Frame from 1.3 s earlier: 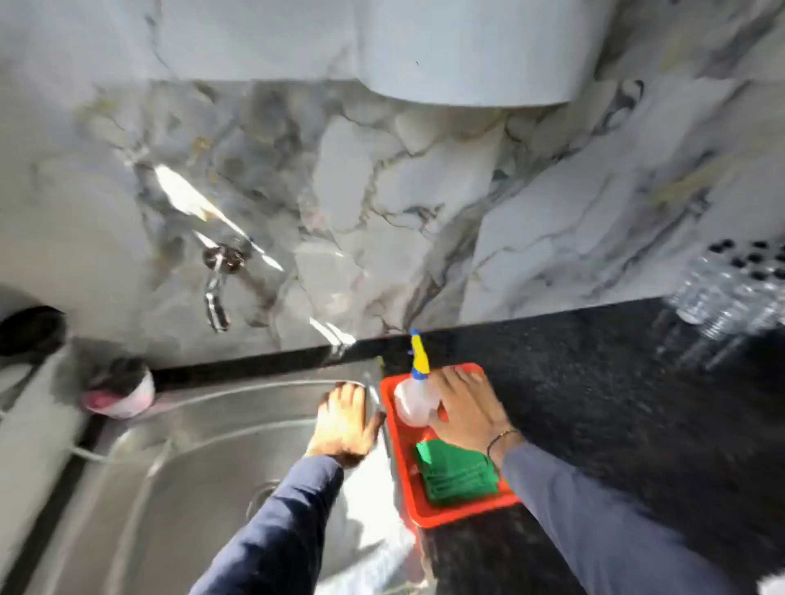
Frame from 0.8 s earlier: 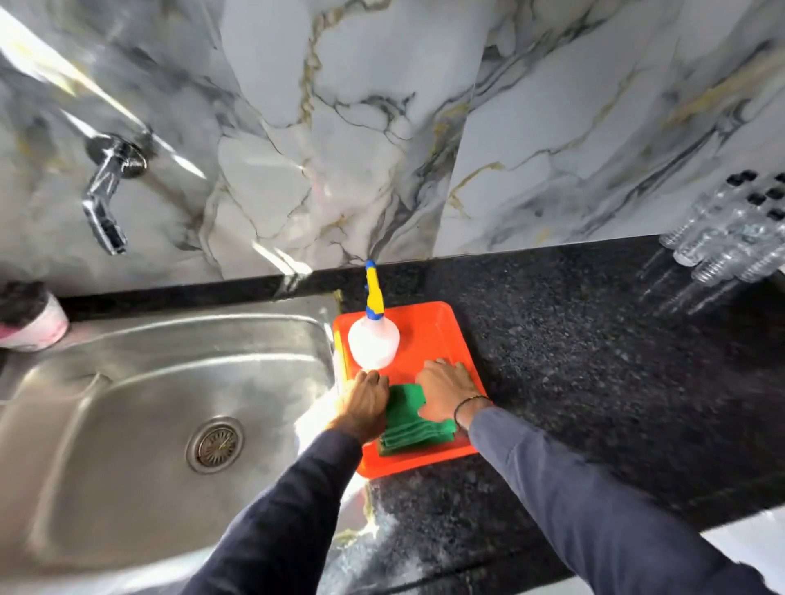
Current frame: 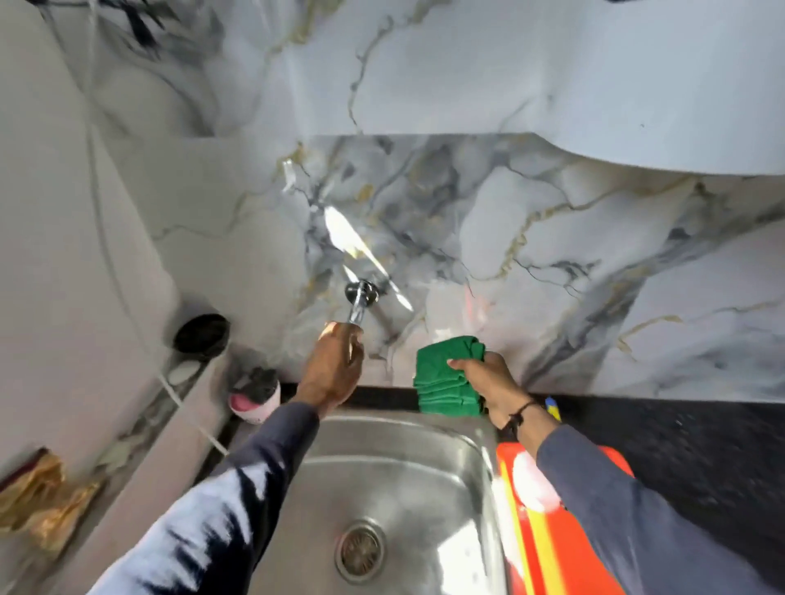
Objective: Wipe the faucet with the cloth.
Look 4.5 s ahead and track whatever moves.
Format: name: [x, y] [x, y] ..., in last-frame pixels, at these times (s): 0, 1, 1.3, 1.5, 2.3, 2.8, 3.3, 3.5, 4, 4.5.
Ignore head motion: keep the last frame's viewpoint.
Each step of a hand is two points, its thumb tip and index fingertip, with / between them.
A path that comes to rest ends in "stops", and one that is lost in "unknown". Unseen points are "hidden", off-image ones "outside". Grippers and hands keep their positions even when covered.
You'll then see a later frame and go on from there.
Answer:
green folded cloth: [448, 377] [372, 313] [362, 305] [357, 298] [358, 383] [299, 349] [336, 274] [347, 287] [360, 305] [343, 317]
left hand: [356, 347]/[360, 335] [335, 244]/[340, 211] [335, 247]/[340, 211] [335, 246]/[340, 212] [333, 281]/[331, 231] [302, 336]/[328, 339] [360, 297]/[343, 281] [394, 312]/[355, 294] [359, 300]/[378, 303] [359, 329]/[355, 324]
right hand: [446, 367]/[446, 364] [394, 318]/[385, 316] [366, 305]/[371, 304] [360, 319]/[363, 307] [367, 398]/[365, 378] [327, 337]/[330, 315] [380, 230]/[353, 199] stops

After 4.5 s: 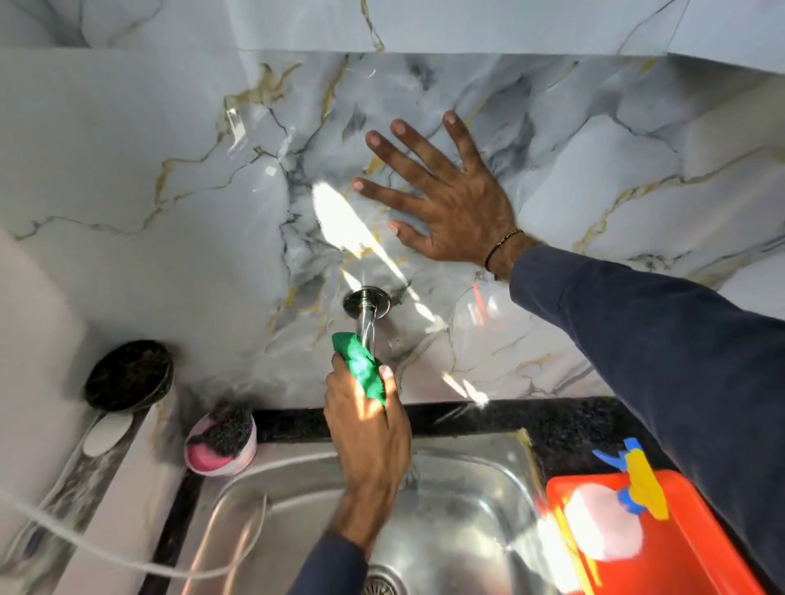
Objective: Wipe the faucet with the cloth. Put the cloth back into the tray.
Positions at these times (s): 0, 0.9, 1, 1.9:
green folded cloth: [361, 366] [379, 519] [399, 534] outside
left hand: [377, 368]/[366, 355] [359, 494]/[371, 480] [380, 511]/[397, 497] outside
right hand: [393, 209]/[362, 162] [394, 426]/[411, 417] [409, 487]/[399, 494] outside

